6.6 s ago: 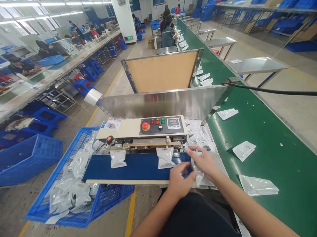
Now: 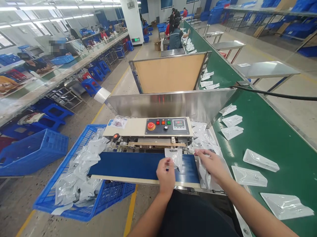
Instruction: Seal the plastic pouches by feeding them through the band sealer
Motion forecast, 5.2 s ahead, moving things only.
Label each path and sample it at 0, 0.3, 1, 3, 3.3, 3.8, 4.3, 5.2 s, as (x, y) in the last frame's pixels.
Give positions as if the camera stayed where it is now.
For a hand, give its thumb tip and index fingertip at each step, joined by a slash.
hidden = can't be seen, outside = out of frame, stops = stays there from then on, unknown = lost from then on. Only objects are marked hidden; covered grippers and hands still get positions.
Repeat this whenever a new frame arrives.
white plastic pouch: (205, 174) (195, 160) (206, 166) (127, 155) (127, 155) hidden hidden hidden
white plastic pouch: (286, 205) (286, 205) (286, 205) hidden (289, 199) (240, 186) (232, 182) (224, 177)
white plastic pouch: (249, 176) (249, 176) (249, 176) hidden (294, 191) (241, 175) (225, 167) (207, 158)
white plastic pouch: (261, 160) (261, 160) (261, 160) hidden (276, 174) (213, 162) (183, 157) (140, 155)
left hand: (175, 160)/(172, 157) (192, 159)/(195, 159) (194, 156)/(197, 164) (177, 166)/(175, 164) (203, 170)/(198, 163) (201, 159)/(201, 167) (177, 150)/(177, 155) (191, 151)/(192, 157)
right hand: (193, 148)/(194, 154) (202, 149)/(195, 148) (206, 160)/(202, 163) unknown

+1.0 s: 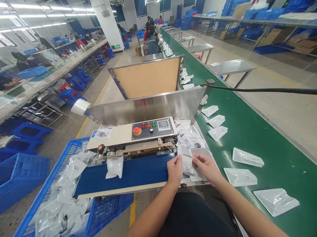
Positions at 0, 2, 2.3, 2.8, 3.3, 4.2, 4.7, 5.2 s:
white plastic pouch: (187, 163) (112, 167) (112, 167) hidden hidden hidden hidden hidden
white plastic pouch: (276, 201) hidden (249, 177) (210, 178) (208, 174) (206, 169) (193, 167) (189, 163)
white plastic pouch: (240, 176) hidden (242, 169) (202, 171) (195, 165) (185, 156) (136, 162) (136, 162)
white plastic pouch: (247, 157) hidden (237, 157) (194, 158) (172, 157) (130, 163) stops
left hand: (181, 154)/(186, 162) (166, 167)/(165, 166) (190, 166)/(186, 160) (187, 156)/(189, 163) (165, 151)/(166, 156) (179, 150)/(181, 155) (180, 166)/(178, 162) (183, 157)/(186, 166)

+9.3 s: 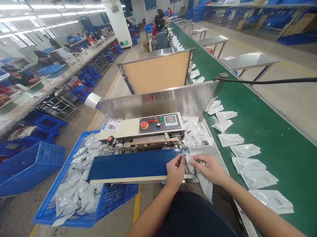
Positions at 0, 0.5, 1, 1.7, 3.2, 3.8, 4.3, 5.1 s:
white plastic pouch: (206, 186) (209, 168) (194, 174) (214, 172) (184, 152) (163, 150) hidden hidden
white plastic pouch: (201, 174) (203, 164) (187, 168) (193, 158) (123, 158) hidden hidden hidden
white plastic pouch: (188, 163) (188, 153) (161, 155) (161, 155) hidden hidden hidden hidden
bunch of white plastic pouches: (271, 201) (271, 201) (271, 201) (271, 201) hidden outside outside outside
left hand: (185, 157)/(188, 156) (184, 144)/(185, 151) (181, 163)/(178, 157) (187, 149)/(188, 158) (178, 144)/(180, 148) (177, 154)/(176, 152) (209, 159)/(204, 158) (191, 161)/(188, 160)
right hand: (189, 161)/(188, 162) (191, 148)/(196, 150) (184, 147)/(186, 150) (198, 150)/(200, 153) (190, 145)/(191, 150) outside outside outside

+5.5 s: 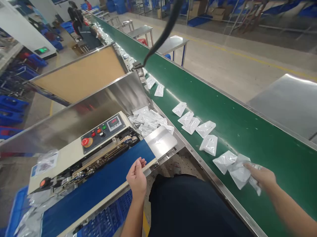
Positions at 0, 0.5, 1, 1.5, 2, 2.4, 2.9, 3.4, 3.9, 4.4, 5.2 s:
bunch of white plastic pouches: (240, 171) (157, 121) (142, 117) (150, 114) (150, 114) (150, 114) (150, 114) (150, 114) hidden hidden hidden
bunch of white plastic pouches: (209, 145) (209, 145) (209, 145) (209, 145) (251, 172) (247, 167) (243, 164) (220, 155) (155, 113) (147, 117) (151, 121)
bunch of white plastic pouches: (186, 118) (186, 118) (186, 118) (186, 118) (186, 118) (209, 132) (202, 133) (209, 132) (139, 113) (136, 114) (136, 114)
white plastic pouch: hidden hidden hidden (171, 97) (171, 97) (171, 97) (171, 97) (171, 97) (171, 97) (171, 97) (187, 119)
left hand: (139, 160)/(141, 158) (117, 173)/(122, 170) (99, 187)/(104, 184) (147, 148)/(149, 146) (208, 150)/(203, 151) (210, 131)/(205, 127) (208, 128)/(207, 131) (208, 127)/(207, 130) (144, 109)/(145, 113) (147, 121)/(145, 121) (148, 115)/(146, 118)
right hand: (244, 159)/(249, 161) (151, 113)/(154, 112) (135, 119)/(144, 107) (210, 143)/(211, 144) (248, 157)/(248, 159) (244, 156)/(243, 156) (237, 148)/(234, 149) (220, 146)/(222, 149) (154, 111)/(154, 108) (144, 120)/(146, 106) (187, 109)/(192, 111)

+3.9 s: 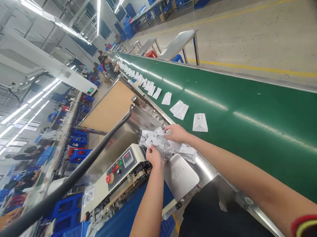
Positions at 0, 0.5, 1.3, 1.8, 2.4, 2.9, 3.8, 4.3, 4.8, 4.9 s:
white plastic pouch: (200, 122) (200, 122) (213, 132) outside outside (123, 219) outside stops
white plastic pouch: hidden hidden hidden outside outside (156, 202) (141, 210) (135, 203) (109, 223) (109, 223)
white plastic pouch: (181, 111) (181, 111) (181, 111) (181, 111) (181, 111) (181, 111) (181, 111) (181, 111) (232, 158) (230, 151)
left hand: (153, 140)/(156, 140) (154, 159)/(155, 155) (153, 155)/(155, 152) (190, 192)/(188, 180) (155, 201)/(164, 205) (149, 184)/(156, 186) (151, 189)/(160, 187) (144, 185)/(150, 185) (129, 220)/(133, 213) (135, 214)/(140, 207)
right hand: (165, 138)/(164, 134) (156, 149)/(157, 130) (209, 123)/(217, 122) (191, 190)/(192, 188) (165, 196)/(173, 192) (153, 177)/(160, 175) (156, 188)/(165, 182) (153, 180)/(158, 179) (225, 147)/(231, 150) (225, 149)/(232, 152)

